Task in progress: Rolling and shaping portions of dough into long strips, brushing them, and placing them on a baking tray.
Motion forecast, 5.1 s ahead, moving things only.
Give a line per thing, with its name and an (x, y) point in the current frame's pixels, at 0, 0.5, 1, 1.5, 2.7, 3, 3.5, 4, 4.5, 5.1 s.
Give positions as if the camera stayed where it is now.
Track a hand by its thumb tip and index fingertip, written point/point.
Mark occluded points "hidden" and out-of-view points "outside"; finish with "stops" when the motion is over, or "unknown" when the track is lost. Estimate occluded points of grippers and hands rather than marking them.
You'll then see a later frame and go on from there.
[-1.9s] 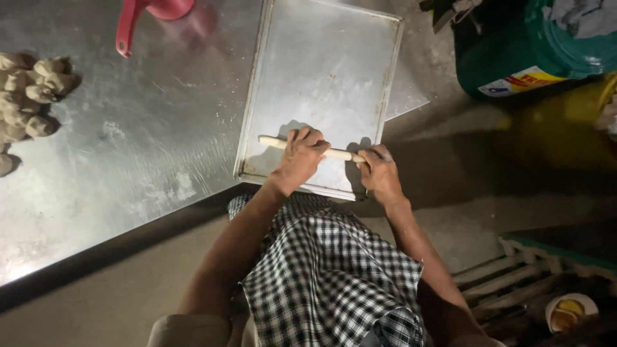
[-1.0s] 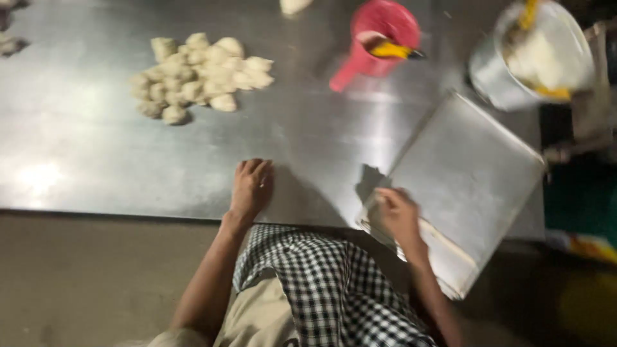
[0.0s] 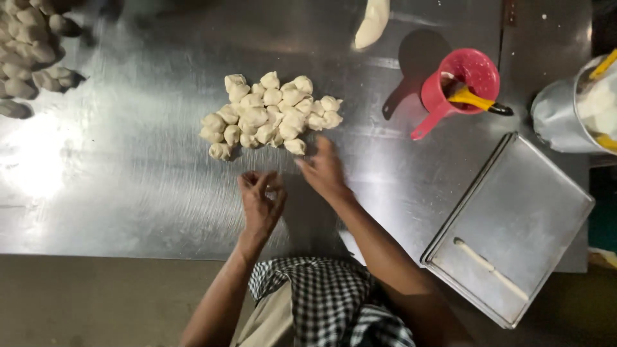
pale dough piece: (353, 177) (410, 206) (404, 208) (398, 210) (393, 212) (392, 213) (391, 241) (403, 198) (403, 204) (407, 200)
pale dough piece: (267, 191) (306, 196) (305, 190) (305, 185) hidden hidden (303, 215) (309, 179) (308, 185) (307, 178)
left hand: (278, 187)/(272, 172) (310, 201)/(312, 189) (345, 173)/(334, 166) (346, 164)/(331, 166) (334, 175)/(322, 181) (334, 170)/(320, 188) (336, 230)/(316, 202) (342, 164)/(326, 136) (336, 172)/(328, 147) (338, 161)/(328, 136)
right hand: (299, 159)/(317, 141) (398, 203)/(403, 192) (388, 174)/(396, 177) (387, 171)/(395, 181) (388, 191)/(391, 195) (385, 183)/(392, 198) (367, 239)/(391, 220) (389, 168)/(415, 152) (390, 173)/(407, 156) (393, 174)/(407, 157)

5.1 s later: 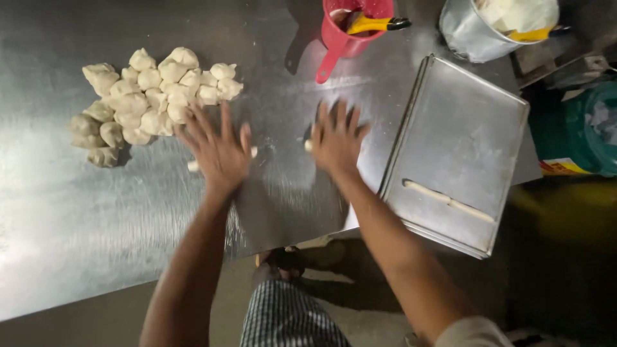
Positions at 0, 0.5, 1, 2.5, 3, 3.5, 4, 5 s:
pale dough piece: (334, 148) (333, 191) hidden (446, 171) (444, 172) (441, 171) stops
pale dough piece: (223, 160) (221, 195) (221, 195) (221, 195) (221, 195) (221, 195) (221, 195) hidden
left hand: (243, 127)/(222, 101) (292, 222)/(278, 195) (339, 128)/(309, 95) (424, 173)/(433, 162) (423, 170)/(432, 159) (423, 165)/(424, 163) (297, 187)/(301, 174) (257, 146)/(230, 114)
right hand: (316, 128)/(326, 104) (325, 222)/(338, 192) (334, 132)/(352, 107) (456, 186)/(461, 174) (456, 182)/(458, 173) (452, 182)/(452, 173) (419, 180)/(417, 167) (253, 141)/(268, 111)

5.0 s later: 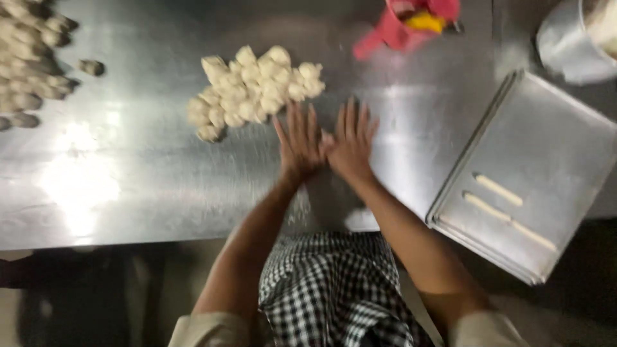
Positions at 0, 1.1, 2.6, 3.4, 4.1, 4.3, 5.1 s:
pale dough piece: hidden (403, 199) (538, 212) stops
pale dough piece: hidden hidden hidden hidden (268, 89) (340, 112) (368, 156)
left hand: (330, 143)/(312, 112) (390, 199)/(394, 191) (478, 187)/(493, 178) (415, 190)/(419, 172) (233, 121)/(225, 106) (245, 97)/(243, 89) (310, 142)/(303, 136)
right hand: (327, 137)/(344, 113) (419, 208)/(423, 196) (559, 230)/(567, 218) (498, 192)/(498, 182) (263, 96)/(261, 83) (334, 116)/(333, 102) (367, 132)/(374, 133)

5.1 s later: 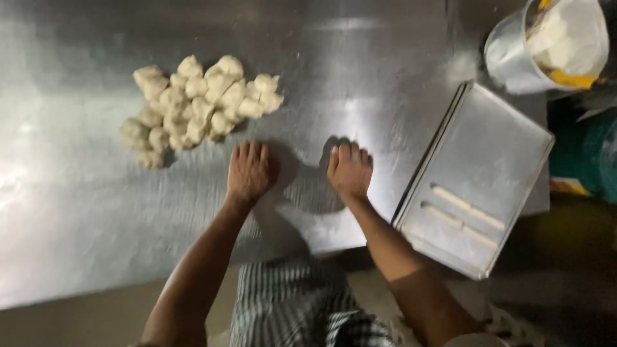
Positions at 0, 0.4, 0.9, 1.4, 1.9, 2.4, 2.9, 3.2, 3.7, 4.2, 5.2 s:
pale dough piece: (337, 179) (347, 191) (343, 184) (342, 192) (341, 215) (341, 239) (344, 208) (351, 187) (344, 213) (352, 166) (462, 197)
left hand: (275, 165)/(267, 159) (275, 154)/(263, 171) (268, 150)/(258, 172) (268, 159)/(258, 178) (276, 170)/(262, 181) (285, 242)/(272, 216) (278, 201)/(263, 177) (274, 187)/(265, 164) (306, 221)/(296, 193) (356, 161)/(335, 127) (444, 193)/(449, 184)
right hand: (335, 153)/(342, 153) (333, 152)/(343, 163) (337, 149)/(346, 165) (334, 161)/(344, 175) (334, 167)/(344, 169) (322, 243)/(338, 216) (322, 212)/(339, 187) (331, 181)/(340, 155) (339, 232)/(354, 205) (361, 155)/(379, 135) (470, 208)/(477, 200)

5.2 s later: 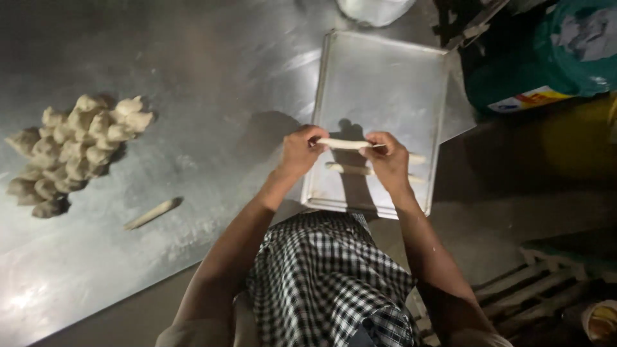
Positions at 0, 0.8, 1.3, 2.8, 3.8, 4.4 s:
pale dough piece: (345, 144) (359, 132) stops
pale dough piece: (150, 214) (150, 214) (150, 214) hidden (248, 184) (409, 140)
left hand: (325, 146)/(324, 136) (341, 133)/(345, 126) (340, 127)/(345, 123) (179, 182)/(157, 157) (236, 190)/(232, 176) (393, 145)/(398, 136)
right hand: (359, 151)/(364, 141) (380, 136)/(381, 129) (378, 138)/(379, 129) (177, 177)/(180, 147) (264, 185)/(261, 174) (425, 145)/(429, 135)

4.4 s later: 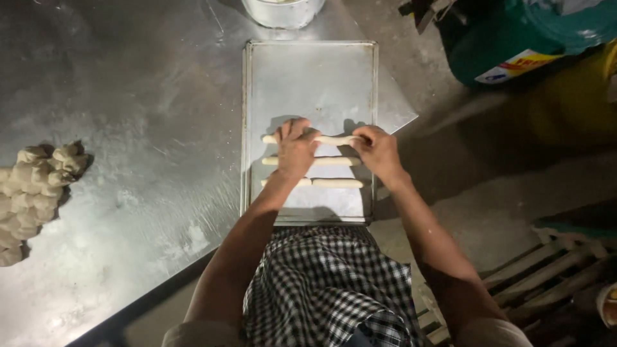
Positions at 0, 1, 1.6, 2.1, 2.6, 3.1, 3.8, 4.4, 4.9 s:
pale dough piece: hidden hidden hidden hidden (79, 150) (79, 150) (182, 184) stops
pale dough piece: hidden hidden hidden hidden hidden hidden (37, 157) (77, 194) (103, 217)
left hand: (321, 148)/(322, 138) (325, 147)/(328, 132) (277, 145)/(280, 133) (319, 146)/(326, 130) (131, 229)/(122, 225) (59, 283)/(48, 273) (45, 162)/(33, 150) (103, 182)/(101, 185) (101, 177)/(98, 182)
right hand: (352, 143)/(355, 132) (351, 144)/(352, 131) (357, 145)/(352, 131) (360, 142)/(356, 131) (342, 136)/(335, 130) (92, 166)/(75, 157) (159, 192)/(156, 181) (142, 169)/(157, 165) (134, 162)/(149, 163)

